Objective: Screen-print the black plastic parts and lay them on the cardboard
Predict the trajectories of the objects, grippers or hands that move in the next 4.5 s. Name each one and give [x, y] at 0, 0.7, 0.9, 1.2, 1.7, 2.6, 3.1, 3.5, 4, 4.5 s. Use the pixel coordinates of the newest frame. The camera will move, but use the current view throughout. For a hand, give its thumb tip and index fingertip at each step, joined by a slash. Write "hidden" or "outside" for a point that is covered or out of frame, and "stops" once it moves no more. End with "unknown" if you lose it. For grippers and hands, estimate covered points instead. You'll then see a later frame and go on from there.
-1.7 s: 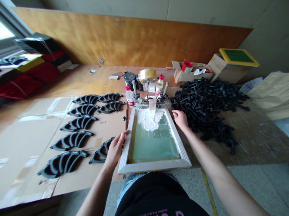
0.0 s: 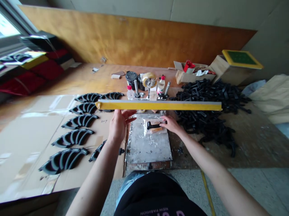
screen-printing frame with green mesh: [158, 106] [154, 108] [154, 108] [154, 108] [156, 130] [151, 138] [156, 123] [161, 106] [156, 108] [156, 108]
small wooden squeegee: [153, 95] [153, 95] [153, 95] [153, 95] [153, 95] [150, 122] [153, 105] [154, 98] stops
curved black plastic part: [154, 125] [95, 166] [91, 165] stops
curved black plastic part: hidden [192, 128] [187, 126] [156, 125] hidden hidden hidden [155, 125] [155, 125] [115, 153]
left hand: [120, 106]/[128, 105] [99, 165]/[104, 167] [101, 160]/[101, 168] [117, 122]/[119, 125] [120, 121]/[128, 120] [132, 139]/[130, 134] unknown
right hand: [163, 122]/[162, 118] [193, 133]/[189, 132] [185, 130]/[183, 128] [157, 128]/[158, 125] unknown

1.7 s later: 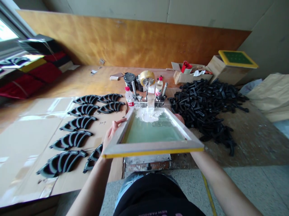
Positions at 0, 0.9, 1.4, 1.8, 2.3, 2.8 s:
screen-printing frame with green mesh: [152, 130] [149, 138] [153, 123] [157, 106] [152, 109] [152, 109]
small wooden squeegee: [151, 101] [148, 123] [151, 106] [151, 98] stops
curved black plastic part: hidden hidden hidden [154, 125] [153, 126] [113, 155]
left hand: [117, 122]/[125, 121] [130, 140]/[129, 135] unknown

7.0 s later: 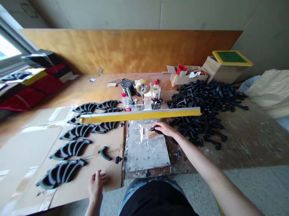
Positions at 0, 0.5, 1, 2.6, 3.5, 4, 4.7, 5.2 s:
screen-printing frame with green mesh: [141, 115] [141, 115] [146, 138] [151, 111] [147, 113] [147, 113] [149, 143] [148, 142]
small wooden squeegee: [148, 103] [148, 103] [148, 103] [148, 103] [148, 103] [148, 103] [148, 103] [149, 132]
curved black plastic part: [156, 130] [147, 129] hidden [150, 130] [126, 143] [101, 156] stops
curved black plastic part: hidden hidden hidden hidden [174, 131] [150, 131] hidden hidden
left hand: [101, 170]/[101, 172] [98, 149]/[99, 150] [113, 131]/[122, 131] [110, 115]/[118, 114] unknown
right hand: [157, 128]/[153, 128] [144, 133]/[140, 127] [168, 114]/[167, 111] [158, 126]/[158, 121] [176, 132]/[174, 131] [152, 133]/[151, 131] [156, 115]/[156, 107] [151, 134]/[150, 136]

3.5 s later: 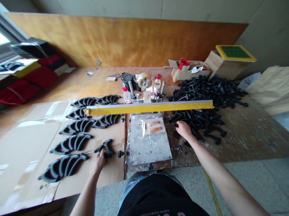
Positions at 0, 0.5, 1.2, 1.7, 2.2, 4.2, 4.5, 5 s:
screen-printing frame with green mesh: [149, 108] [149, 108] [151, 138] [150, 137] [150, 138] [152, 130] [151, 137] [151, 137]
small wooden squeegee: [147, 97] [147, 97] [147, 97] [151, 127] [148, 113] [148, 101] [148, 109] [146, 122]
curved black plastic part: [129, 137] [105, 149] stops
curved black plastic part: [177, 125] [153, 126] hidden hidden hidden [96, 153] stops
right hand: [178, 127]/[176, 126] [155, 127]/[153, 125] [159, 110]/[159, 101] [154, 128]/[152, 131] [149, 116]/[145, 110] [168, 113]/[166, 114] [150, 113]/[148, 108] [151, 125]/[150, 127]

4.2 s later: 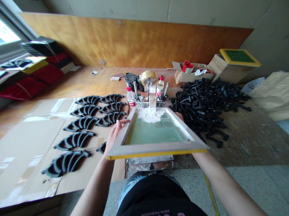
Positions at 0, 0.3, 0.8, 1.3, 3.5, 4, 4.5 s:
screen-printing frame with green mesh: [155, 130] [153, 138] [153, 138] [154, 138] [153, 138] [162, 117] [156, 133]
small wooden squeegee: [153, 101] [152, 110] [151, 122] [152, 105] [149, 103] stops
left hand: [121, 121]/[129, 122] [134, 138]/[131, 133] [133, 138]/[131, 134] [123, 130]/[128, 129] [133, 138]/[130, 133] [121, 113]/[126, 110] [123, 125]/[129, 124]
right hand: [171, 115]/[168, 115] [153, 113]/[151, 108] [153, 126]/[153, 127] [154, 105]/[152, 97] [159, 108]/[158, 98] unknown

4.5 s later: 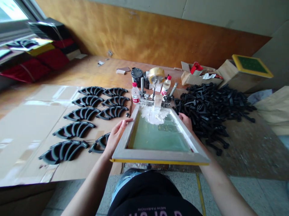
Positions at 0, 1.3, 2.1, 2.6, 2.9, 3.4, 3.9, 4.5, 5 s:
screen-printing frame with green mesh: [157, 133] [154, 137] [185, 106] [185, 106] [185, 106] [185, 106] [185, 106] [185, 106] [151, 102]
small wooden squeegee: [158, 102] [157, 106] [158, 96] stops
curved black plastic part: [113, 137] [113, 137] [113, 137] [111, 136] [113, 134] [109, 126] [120, 126] stops
curved black plastic part: [108, 140] [108, 140] [108, 140] [108, 140] [108, 138] [103, 129] [113, 127] stops
curved black plastic part: [100, 144] [100, 144] [100, 144] [100, 144] [101, 142] [96, 130] [107, 128] stops
curved black plastic part: [95, 149] [95, 149] [95, 149] [95, 149] [96, 146] [90, 133] [101, 130] stops
curved black plastic part: hidden hidden [129, 141] [87, 159] [90, 152] [85, 136] [96, 134] stops
curved black plastic part: hidden hidden hidden hidden hidden hidden [190, 146] [166, 127] [155, 126]
left hand: [127, 122]/[132, 122] [130, 129]/[131, 126] [130, 139]/[137, 142] [94, 156]/[100, 162] [98, 150]/[103, 155] [100, 136]/[102, 139] [107, 141]/[105, 143] [123, 127]/[122, 128] [119, 104]/[124, 108]

